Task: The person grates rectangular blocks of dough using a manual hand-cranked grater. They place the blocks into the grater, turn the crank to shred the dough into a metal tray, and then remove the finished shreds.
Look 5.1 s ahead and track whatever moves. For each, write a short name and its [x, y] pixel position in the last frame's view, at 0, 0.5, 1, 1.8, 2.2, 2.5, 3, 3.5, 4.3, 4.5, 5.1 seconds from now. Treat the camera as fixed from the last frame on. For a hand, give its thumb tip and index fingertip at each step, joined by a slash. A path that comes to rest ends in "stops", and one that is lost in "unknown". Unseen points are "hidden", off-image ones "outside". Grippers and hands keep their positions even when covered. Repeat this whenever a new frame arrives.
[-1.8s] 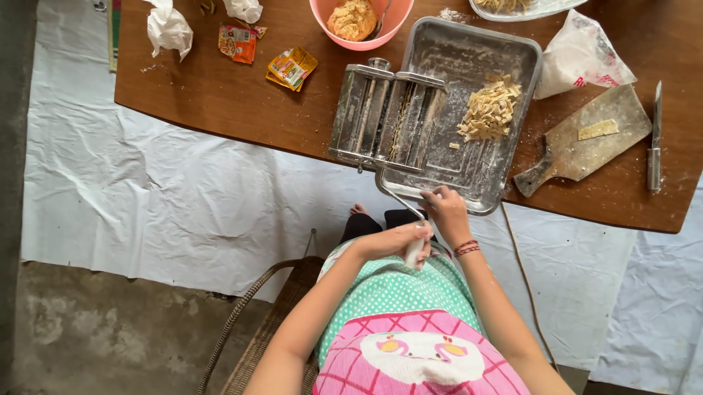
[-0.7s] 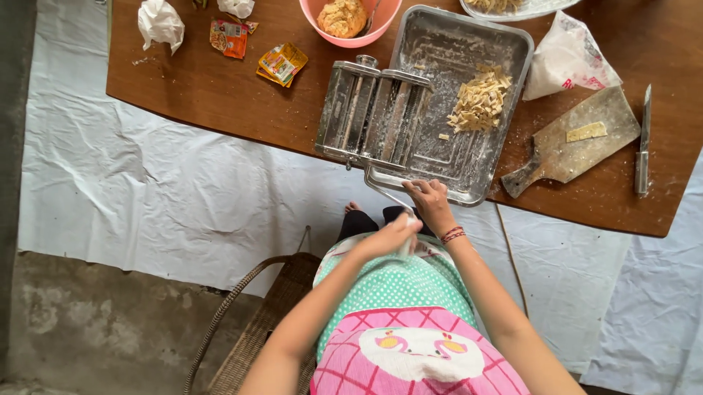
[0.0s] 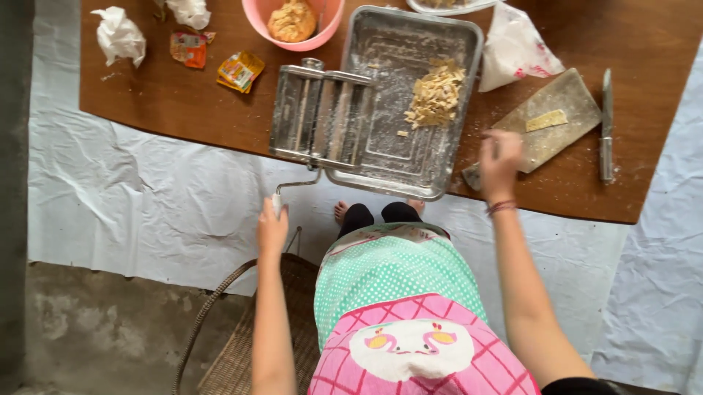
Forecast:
metal crank with white handle: [276, 206] [308, 208] stops
small flat dough piece: [558, 116] [555, 121] [543, 130] [518, 141] [503, 147] [492, 152] [489, 156] [465, 162] [334, 137] [321, 135] [292, 131]
small flat dough piece: [546, 121] [546, 121] [546, 121] [546, 121] [546, 121] [546, 121] [546, 121] [532, 148] [460, 134] [388, 126] [335, 90]
left hand: [286, 207]/[275, 204] [323, 207]/[301, 203] [360, 208]/[337, 203] [512, 153]/[503, 147] [500, 154]/[489, 148] [492, 159]/[482, 153] [492, 165]/[484, 163] [467, 169]/[458, 169] [334, 139]/[332, 136] [322, 137]/[319, 134] [292, 133]/[290, 130]
right hand: [489, 138]/[486, 134] [532, 125]/[551, 121] [530, 132]/[538, 127] [498, 146]/[493, 141] [508, 140]/[488, 133] [497, 164]/[481, 136] [492, 155]/[490, 139] [529, 154]/[536, 150] [462, 137]/[459, 127] [390, 127]/[387, 119] [337, 90]/[340, 81]

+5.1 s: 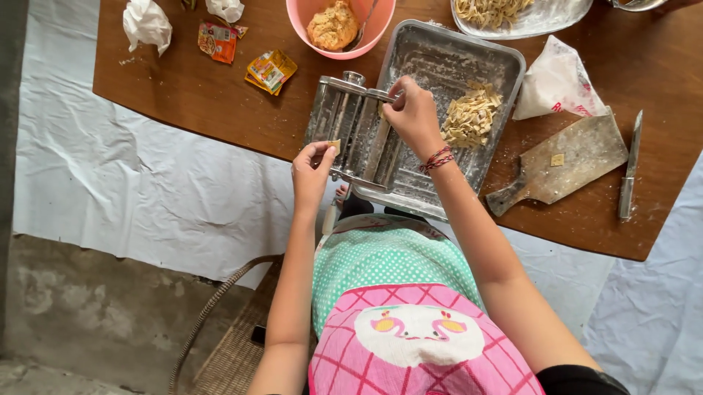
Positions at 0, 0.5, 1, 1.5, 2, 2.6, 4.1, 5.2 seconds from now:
metal crank with white handle: [331, 217] [331, 217] [331, 217] [331, 217] [331, 217] [331, 217] [336, 259] [390, 232]
small flat dough piece: [334, 146] [358, 130] [378, 122] [378, 122] [378, 123] [378, 123] hidden hidden
small flat dough piece: [557, 160] [557, 160] [557, 160] [557, 160] [552, 161] [390, 145] hidden hidden
left hand: [334, 148]/[331, 144] [360, 134]/[362, 126] [376, 124]/[377, 121] [377, 121]/[377, 121] [370, 142]/[375, 142] [317, 169]/[326, 171] [355, 237]/[355, 246] [405, 233]/[396, 230]
right hand: [384, 109]/[387, 100] [382, 93]/[391, 89] [479, 105]/[478, 104] [557, 163]/[566, 156] [543, 159]/[553, 160] [390, 147]/[391, 142] [418, 216]/[416, 198] [418, 219]/[417, 206]

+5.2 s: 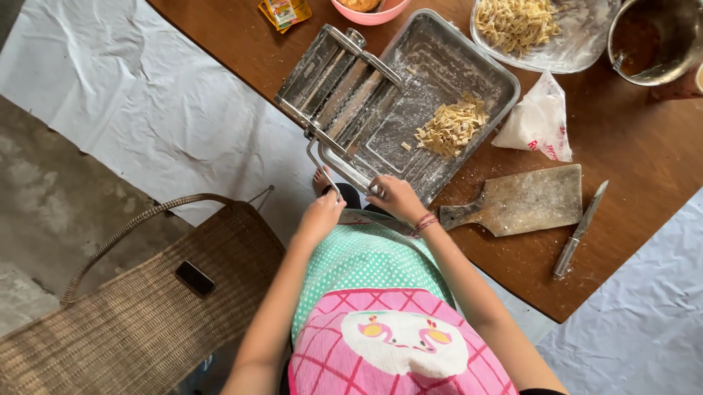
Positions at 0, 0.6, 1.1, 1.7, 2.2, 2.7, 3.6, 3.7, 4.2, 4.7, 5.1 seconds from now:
metal crank with white handle: [333, 197] [304, 187] stops
pile of dough shreds: [451, 127] [451, 127] [451, 127] [451, 127] [451, 127] [451, 127] [451, 127] [451, 127] [451, 127] [462, 117] [467, 105]
left hand: [347, 205]/[340, 200] [334, 180]/[337, 182] [341, 185]/[334, 184] [337, 183]/[325, 175] [336, 184]/[327, 178] [374, 180]/[373, 173] [417, 97]/[403, 79] [432, 95]/[416, 72] [426, 187]/[413, 186] [463, 149]/[452, 149] [448, 166]/[431, 173]
right hand: [367, 200]/[370, 187] [388, 97]/[399, 53] [344, 169]/[345, 165] [421, 170]/[416, 153] [397, 152]/[390, 132] [406, 182]/[406, 182] [422, 204]/[436, 192] [425, 206]/[438, 194] [425, 199]/[435, 186] [430, 199]/[438, 185] [427, 202]/[432, 191]

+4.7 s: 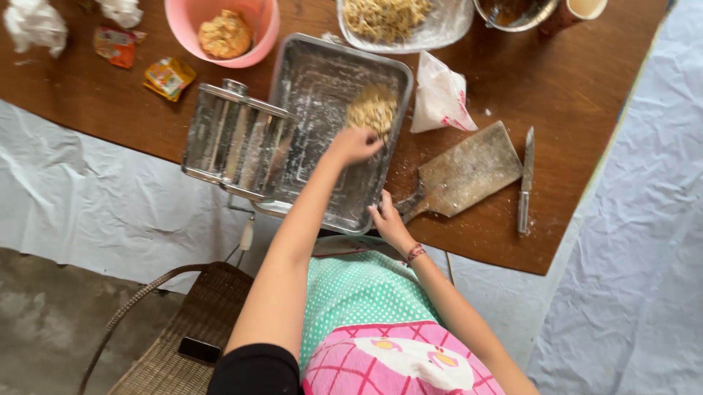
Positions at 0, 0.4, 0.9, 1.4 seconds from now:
pile of dough shreds: [371, 114] [372, 101] [371, 97] [367, 100]
left hand: [385, 144]/[378, 146] [377, 165]/[366, 176] [366, 133]/[369, 125] [259, 239]/[266, 239]
right hand: [370, 203]/[376, 186] [373, 206]/[376, 192] [371, 200]/[376, 189] [337, 146]/[336, 146]

